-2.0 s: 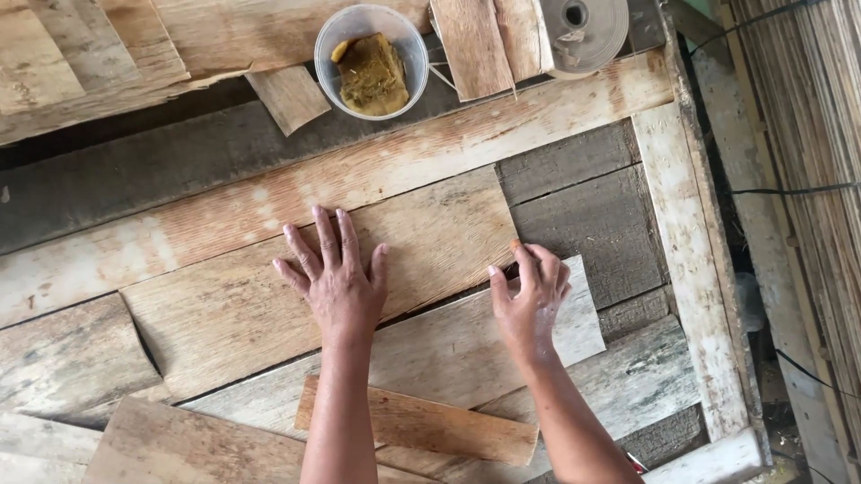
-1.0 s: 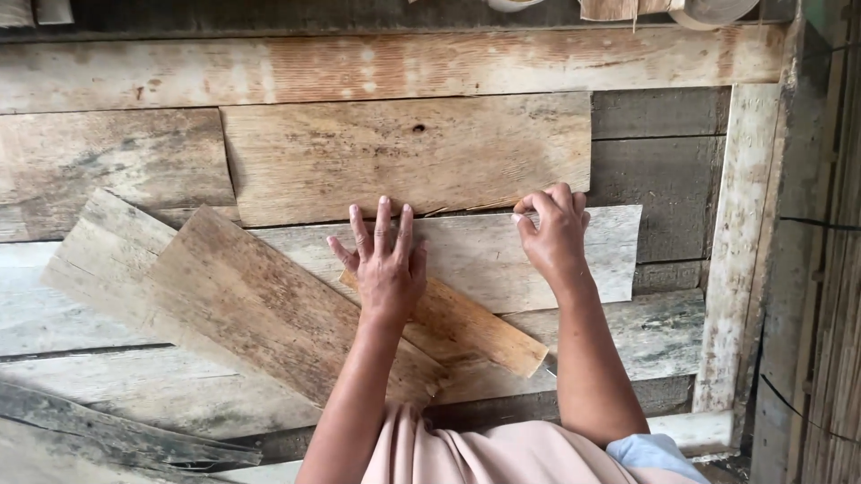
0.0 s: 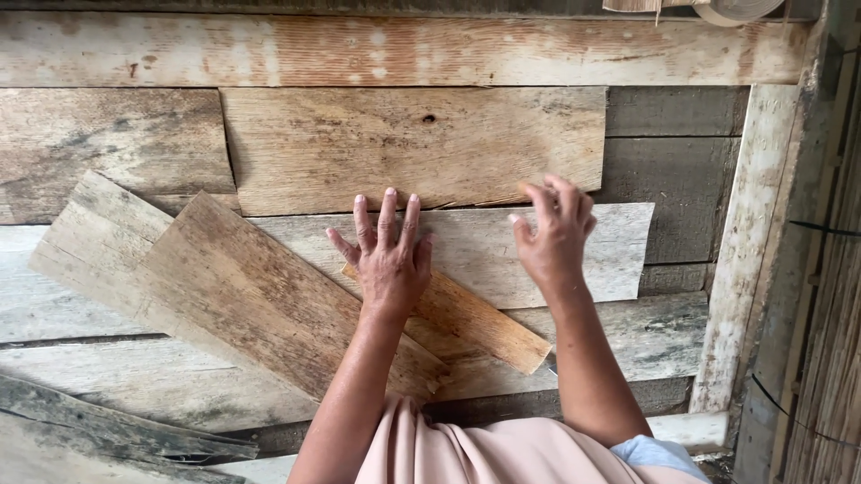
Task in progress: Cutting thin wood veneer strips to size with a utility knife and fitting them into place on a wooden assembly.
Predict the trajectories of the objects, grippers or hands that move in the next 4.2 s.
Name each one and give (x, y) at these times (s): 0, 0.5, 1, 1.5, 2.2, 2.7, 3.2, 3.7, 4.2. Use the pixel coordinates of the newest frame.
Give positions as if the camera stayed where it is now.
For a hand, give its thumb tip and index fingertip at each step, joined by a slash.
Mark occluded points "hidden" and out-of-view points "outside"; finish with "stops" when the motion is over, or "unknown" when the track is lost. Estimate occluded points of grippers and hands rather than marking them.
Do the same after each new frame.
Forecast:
narrow orange-brown wood strip: (449, 308) (449, 308) (456, 314) (513, 233) (566, 173) (575, 206) (575, 206) (562, 188) (555, 172)
red utility knife: (607, 402) (607, 402) (607, 402) (607, 402) (607, 402) (585, 392) (583, 395) (618, 262) (560, 241)
right hand: (518, 216)/(528, 196) (492, 241)/(499, 214) (456, 354)/(467, 308) (510, 334)/(556, 284) (536, 273)/(572, 240) (586, 421)/(601, 406) (601, 419)/(609, 402) (619, 277)/(619, 272) (546, 258)/(571, 229)

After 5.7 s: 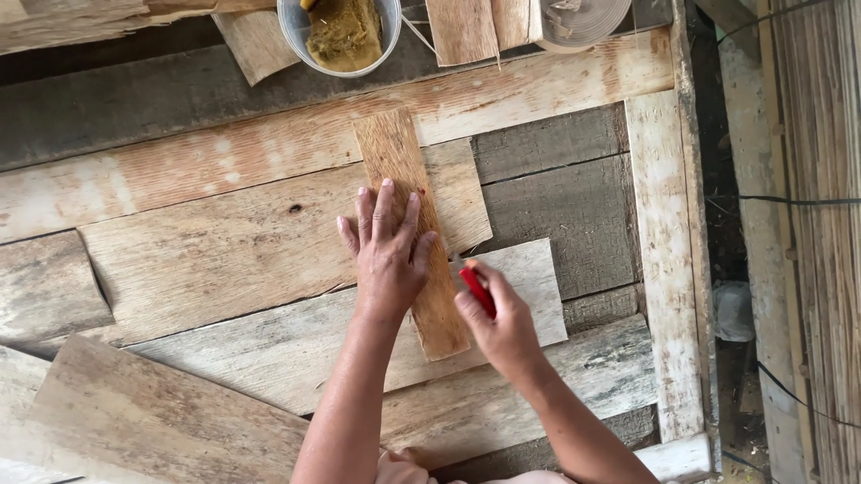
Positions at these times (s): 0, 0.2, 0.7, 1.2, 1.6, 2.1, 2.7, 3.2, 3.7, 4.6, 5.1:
red utility knife: (478, 290) (516, 259) (471, 213) (472, 233) (472, 294) (480, 267) (438, 200) (436, 202) (450, 270) (442, 199) (444, 220)
left hand: (432, 234)/(414, 198) (431, 236)/(415, 197) (434, 244)/(418, 190) (435, 256)/(415, 191) (436, 259)/(415, 191) (435, 259)/(416, 190) (433, 261)/(416, 190) (431, 260)/(415, 193) (425, 256)/(416, 192) (431, 258)/(414, 191) (432, 259)/(415, 191)
right hand: (450, 301)/(465, 271) (507, 254)/(507, 242) (458, 207)/(472, 200) (451, 220)/(464, 216) (462, 276)/(468, 268) (469, 253)/(475, 248) (435, 194)/(445, 185) (424, 189)/(434, 179) (451, 269)/(452, 259) (436, 191)/(448, 187) (426, 188)/(439, 185)

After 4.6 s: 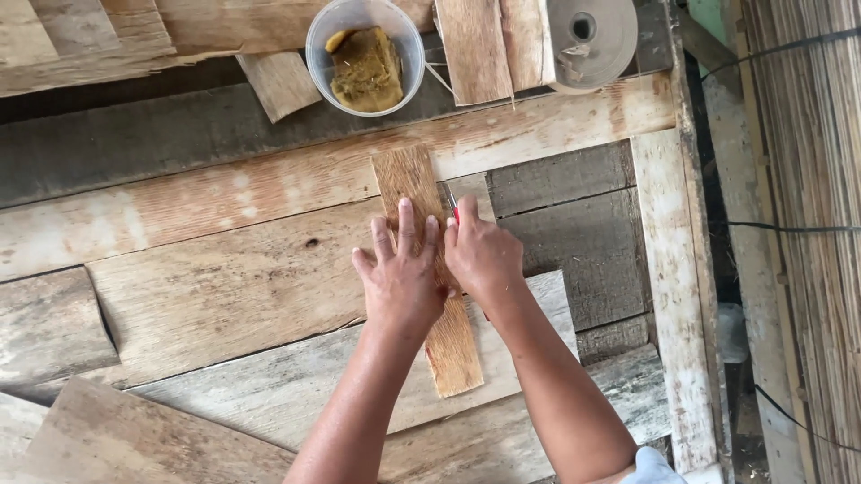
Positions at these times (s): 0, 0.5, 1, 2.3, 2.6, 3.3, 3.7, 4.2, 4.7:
red utility knife: (463, 234) (470, 258) (476, 306) (466, 256) (469, 281) (477, 313) (480, 332) (479, 343) (480, 342)
right hand: (453, 225)/(464, 220) (444, 222)/(455, 219) (455, 272)/(464, 274) (445, 222)/(457, 220) (447, 246)/(458, 240) (459, 289)/(465, 280) (465, 304)/(470, 302) (470, 315)/(471, 314) (471, 325)/(472, 314)

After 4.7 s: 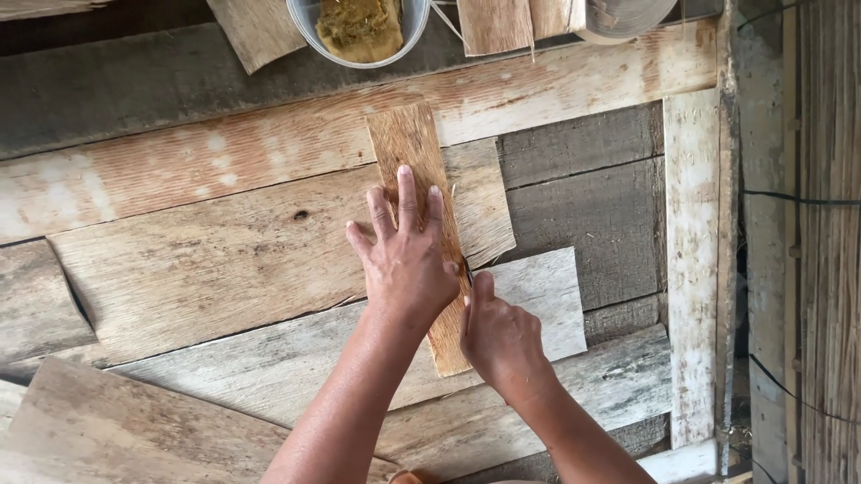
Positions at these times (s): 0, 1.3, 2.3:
red utility knife: (486, 323) (468, 228) (480, 273)
right hand: (477, 305)/(478, 292) (448, 196)/(459, 190) (456, 235)/(469, 231)

